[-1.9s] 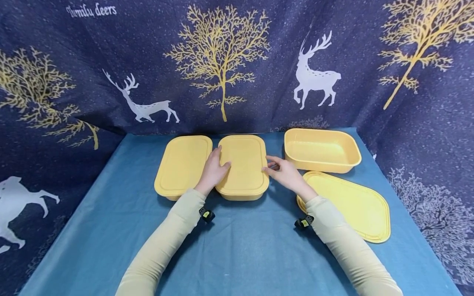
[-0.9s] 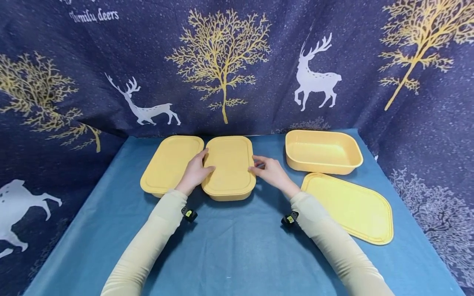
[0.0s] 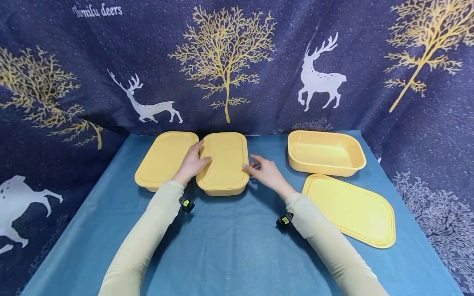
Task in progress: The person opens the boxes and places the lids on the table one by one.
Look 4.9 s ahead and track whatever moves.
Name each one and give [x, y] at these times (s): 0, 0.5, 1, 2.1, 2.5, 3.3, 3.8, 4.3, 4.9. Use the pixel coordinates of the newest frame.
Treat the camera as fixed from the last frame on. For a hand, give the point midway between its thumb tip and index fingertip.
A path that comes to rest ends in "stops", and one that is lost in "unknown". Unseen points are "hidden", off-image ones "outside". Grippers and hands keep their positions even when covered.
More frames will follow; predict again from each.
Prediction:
yellow plastic box: [223, 173] [223, 173] [224, 172] [236, 170] [236, 170] [238, 170] [237, 165] stops
yellow plastic lid: [223, 160] [223, 161] [224, 159] [235, 159] [236, 158] [237, 159] [236, 155] stops
left hand: [205, 147] [208, 136] [209, 139] [208, 149] [209, 149] [210, 141] [206, 141] [204, 144] [204, 151]
right hand: [245, 160] [244, 169] [244, 171] [262, 162] [264, 160] [263, 169] [265, 162] [267, 153] [268, 148]

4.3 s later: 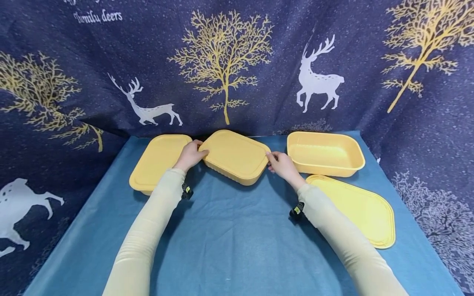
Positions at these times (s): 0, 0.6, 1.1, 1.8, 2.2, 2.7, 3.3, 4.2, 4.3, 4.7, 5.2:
left hand: [204, 146] [203, 153] [204, 157] [209, 156] [209, 154] [217, 160] stops
right hand: [266, 154] [267, 149] [269, 147] [271, 138] [270, 135] [265, 129] [256, 138] [252, 161] stops

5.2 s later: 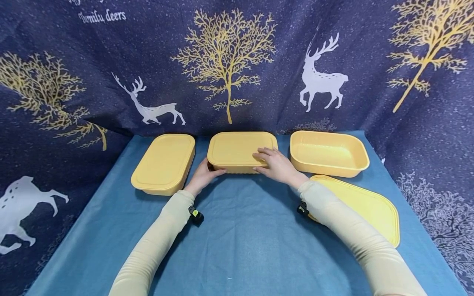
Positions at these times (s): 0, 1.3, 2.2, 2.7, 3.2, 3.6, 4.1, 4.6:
yellow plastic lid: [242, 148] [242, 145] [243, 142] [243, 140] stops
right hand: [253, 162] [252, 156] [250, 155] [252, 152] [251, 151] [250, 151] [250, 150] [250, 145]

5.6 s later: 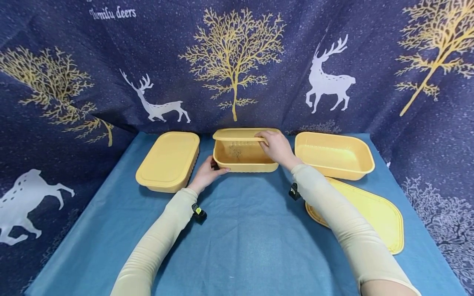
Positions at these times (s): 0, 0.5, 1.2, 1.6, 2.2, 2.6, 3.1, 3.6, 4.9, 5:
yellow plastic box: [247, 154] [247, 152] [249, 152] [251, 152] [251, 151] [252, 151] [252, 150] [252, 153] [251, 142] [251, 143]
yellow plastic lid: [247, 134] [247, 132] [249, 126] [252, 123] [251, 121] [254, 119] [254, 121] [254, 128] [254, 170] [254, 174]
right hand: [256, 139] [259, 135] [263, 127] [268, 124] [267, 122] [272, 119] [274, 119] [278, 124] [272, 155] [271, 157]

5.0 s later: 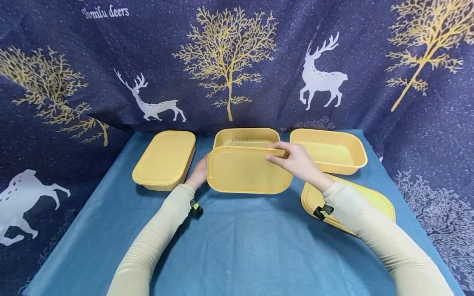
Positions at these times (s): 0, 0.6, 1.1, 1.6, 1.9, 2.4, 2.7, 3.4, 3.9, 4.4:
yellow plastic lid: [250, 170] [251, 184] [252, 193] [252, 200] [253, 201] stops
right hand: [265, 154] [265, 163] [264, 169] [264, 177] [265, 179] [266, 182] [267, 183] stops

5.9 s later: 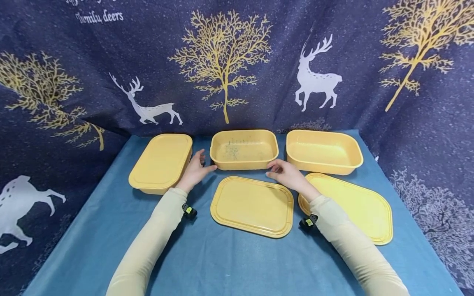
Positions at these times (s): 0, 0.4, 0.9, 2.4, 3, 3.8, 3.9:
left hand: [208, 157] [200, 150] [170, 144] [137, 161] [138, 162] [143, 167] [145, 168]
right hand: [266, 171] [261, 156] [234, 147] [191, 165] [177, 174] [187, 167] [189, 165]

